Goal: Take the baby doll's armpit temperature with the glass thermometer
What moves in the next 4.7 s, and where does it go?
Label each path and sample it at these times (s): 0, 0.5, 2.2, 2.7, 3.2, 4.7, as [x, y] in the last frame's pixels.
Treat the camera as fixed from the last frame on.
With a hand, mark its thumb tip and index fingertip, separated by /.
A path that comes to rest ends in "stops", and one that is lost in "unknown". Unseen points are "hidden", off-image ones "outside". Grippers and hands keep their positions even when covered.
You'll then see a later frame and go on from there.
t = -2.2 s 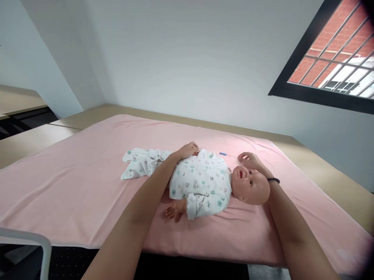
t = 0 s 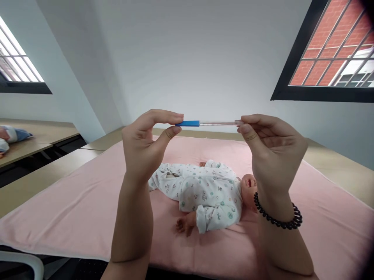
glass thermometer with blue cap: [209, 124] [206, 124] [263, 103] [201, 138] [227, 110] [205, 140]
right hand: [243, 126]/[244, 119] [243, 125]/[243, 121] [234, 128]/[231, 129] [224, 131]/[223, 132] [230, 127]/[228, 128] [219, 136]/[222, 143]

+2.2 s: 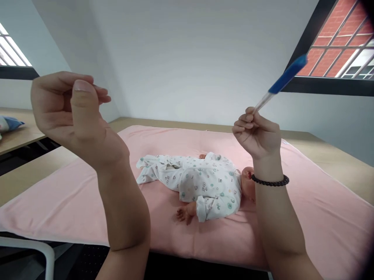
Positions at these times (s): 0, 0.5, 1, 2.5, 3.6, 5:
glass thermometer with blue cap: [275, 89] [204, 128] [232, 97] [211, 129] [206, 119] [203, 123]
right hand: [239, 118]/[235, 119] [227, 122]/[226, 123] [234, 117]/[231, 118] [222, 126]/[224, 133] [233, 118]/[234, 121] [233, 123]/[234, 125]

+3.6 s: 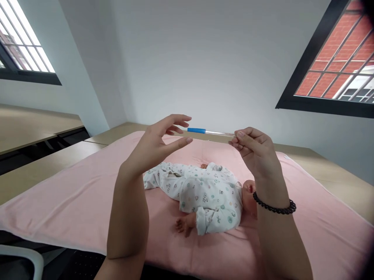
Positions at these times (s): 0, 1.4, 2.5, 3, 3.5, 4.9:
glass thermometer with blue cap: [212, 132] [209, 137] [210, 141] [212, 140] [210, 139] [207, 140]
left hand: [192, 140]/[192, 122] [191, 138]/[192, 133] [191, 141]/[187, 147] [192, 141]/[187, 151] [192, 140]/[189, 147] [191, 142]/[188, 144]
right hand: [237, 134]/[237, 136] [237, 139]/[238, 140] [240, 135]/[239, 146] [240, 134]/[238, 146] [238, 136]/[237, 146] [233, 139]/[235, 145]

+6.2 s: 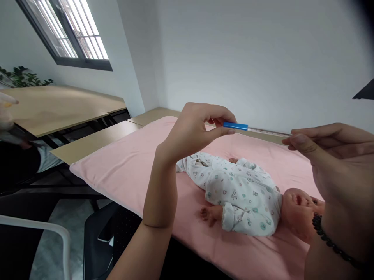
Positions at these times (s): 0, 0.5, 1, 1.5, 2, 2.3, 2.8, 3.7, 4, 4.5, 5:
glass thermometer with blue cap: [256, 129] [251, 132] [357, 92] [318, 143] [283, 179] [288, 181] hidden hidden hidden hidden hidden
left hand: [236, 129]/[236, 130] [235, 131]/[235, 128] [230, 130]/[234, 120] [215, 163]/[216, 150] [252, 182]/[254, 179] [251, 179]/[250, 180] [248, 179]/[247, 180] [245, 179]/[246, 178] [245, 179]/[246, 178] [244, 177]/[246, 177] [242, 174]/[243, 178]
right hand: [287, 136]/[295, 135] [277, 143]/[281, 139] [327, 132]/[304, 135] [322, 145]/[322, 144] [301, 185]/[299, 184] [309, 173]/[304, 166] [282, 190]/[274, 188] [271, 187]/[271, 191] [272, 187]/[271, 191] [277, 191]/[275, 188] [278, 195]/[274, 194]

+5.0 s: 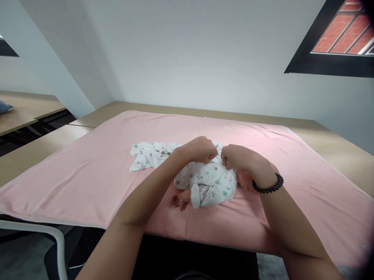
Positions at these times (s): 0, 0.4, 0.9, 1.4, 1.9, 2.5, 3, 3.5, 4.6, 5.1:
left hand: [204, 156]/[204, 160] [206, 160]/[207, 161] [206, 159]/[207, 159] [207, 160]/[210, 159] [207, 160]/[207, 158] [207, 159]/[206, 158] [205, 156]/[205, 159] [197, 161]/[201, 158] [191, 156]/[192, 157] [194, 162]/[194, 161]

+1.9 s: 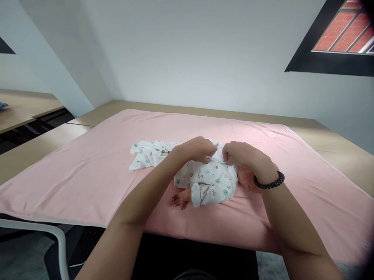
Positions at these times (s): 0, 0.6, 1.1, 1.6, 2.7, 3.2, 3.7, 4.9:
left hand: [207, 158]/[207, 157] [207, 157]/[206, 157] [205, 155]/[205, 157] [197, 160]/[202, 157] [191, 155]/[192, 156] [194, 161]/[194, 160] [192, 161]/[192, 159] [177, 167]/[186, 165]
right hand: [234, 164]/[232, 163] [233, 165]/[232, 164] [233, 166]/[233, 165] [234, 170]/[231, 171] [234, 169]/[231, 169] [234, 169]/[231, 169] [236, 167]/[235, 167] [239, 164]/[228, 161]

